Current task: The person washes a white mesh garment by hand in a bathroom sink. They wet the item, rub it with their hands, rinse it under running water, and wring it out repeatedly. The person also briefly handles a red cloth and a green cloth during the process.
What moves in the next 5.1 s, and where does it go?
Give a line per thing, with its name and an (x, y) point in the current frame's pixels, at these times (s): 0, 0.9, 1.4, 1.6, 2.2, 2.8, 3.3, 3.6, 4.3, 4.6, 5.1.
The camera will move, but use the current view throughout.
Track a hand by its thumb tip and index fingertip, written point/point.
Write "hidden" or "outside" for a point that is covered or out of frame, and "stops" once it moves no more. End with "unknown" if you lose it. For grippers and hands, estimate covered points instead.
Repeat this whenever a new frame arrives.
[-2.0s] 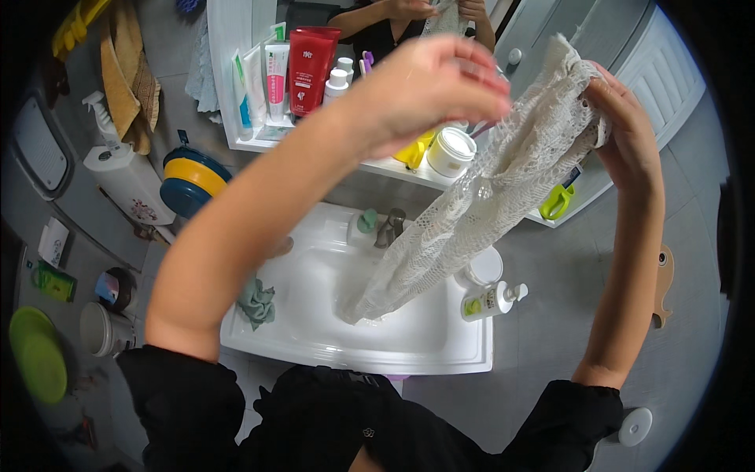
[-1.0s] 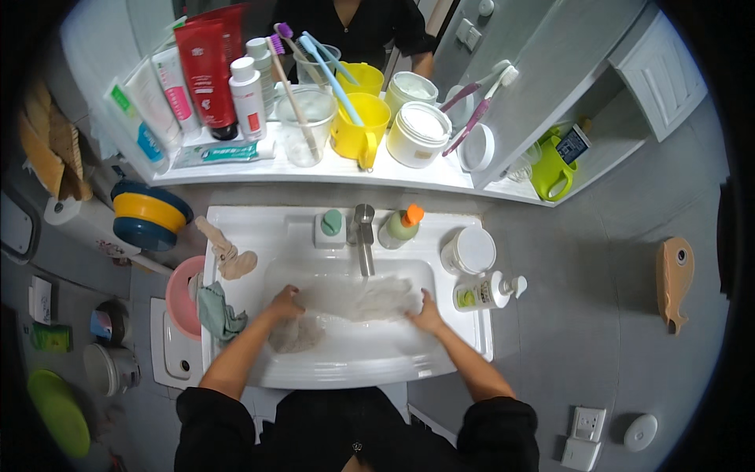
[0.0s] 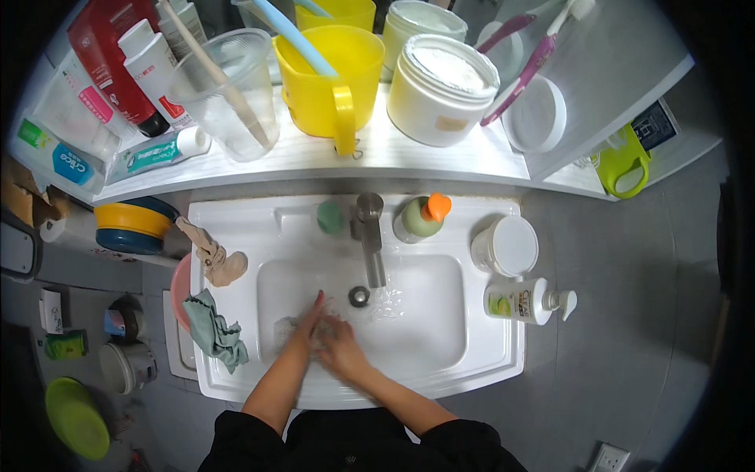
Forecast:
white mesh garment: (309, 333) (345, 322) (337, 308) (325, 311) (288, 319) (288, 315) (346, 306) (330, 322) (351, 311) (356, 316) (340, 313)
left hand: (327, 299)/(334, 305) (316, 313)/(328, 309) (315, 333)/(307, 324) (278, 339)/(266, 328) (256, 326)/(252, 309) (272, 317)/(266, 263) (322, 318)/(305, 286) (326, 294)/(336, 302) (316, 319)/(304, 297) (327, 324)/(307, 299) (332, 300)/(354, 304)
right hand: (323, 347)/(321, 333) (351, 346)/(351, 324) (381, 332)/(384, 299) (381, 339)/(385, 314) (367, 340)/(366, 319) (337, 343)/(337, 308) (385, 320)/(385, 293) (335, 340)/(334, 319) (403, 325)/(393, 299) (384, 327)/(393, 299) (318, 341)/(323, 324)

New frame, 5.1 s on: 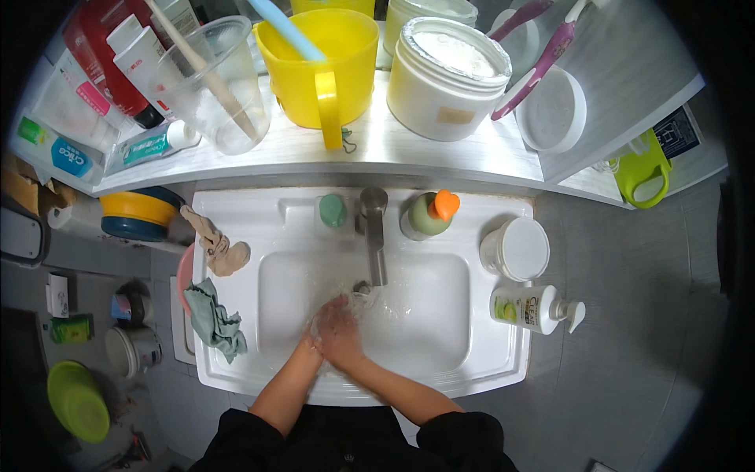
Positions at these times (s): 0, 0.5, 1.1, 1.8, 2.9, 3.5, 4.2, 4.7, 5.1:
white mesh garment: (340, 309) (360, 308) (336, 309) (378, 314) (344, 321) (330, 320) (327, 289) (326, 340) (318, 350)
left hand: (333, 296)/(355, 300) (334, 323)/(324, 292) (332, 288)/(353, 291) (353, 275)/(378, 249) (333, 308)/(339, 301) (283, 306)/(309, 288) (333, 282)/(311, 271) (273, 292)/(321, 278) (302, 305)/(318, 317)
right hand: (316, 337)/(322, 320) (383, 320)/(383, 298) (312, 350)/(314, 327) (393, 325)/(397, 293) (369, 307)/(348, 312) (347, 331)/(333, 339) (327, 316)/(335, 306) (344, 337)/(306, 348) (328, 352)/(302, 365)

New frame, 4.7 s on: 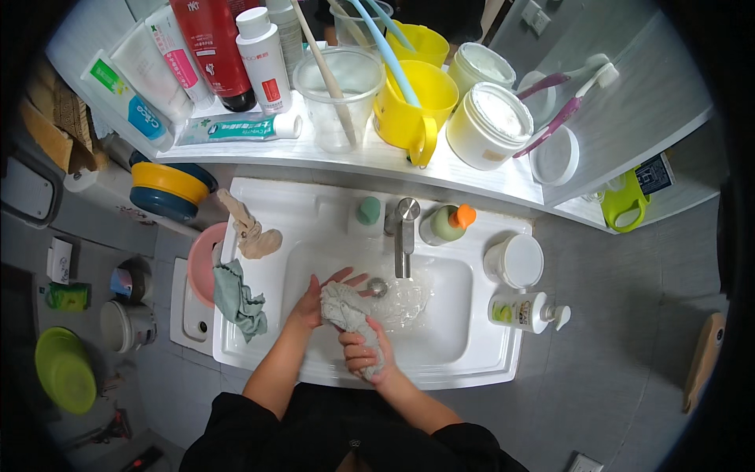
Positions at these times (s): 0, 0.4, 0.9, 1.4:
white mesh garment: (353, 321) (356, 322) (344, 291) (343, 334)
left hand: (311, 273)/(351, 267) (346, 283)/(356, 296) (351, 275)/(341, 276) (323, 268)/(373, 278)
right hand: (369, 319)/(335, 326) (367, 323)/(343, 334) (342, 318)/(351, 300) (357, 332)/(331, 346)

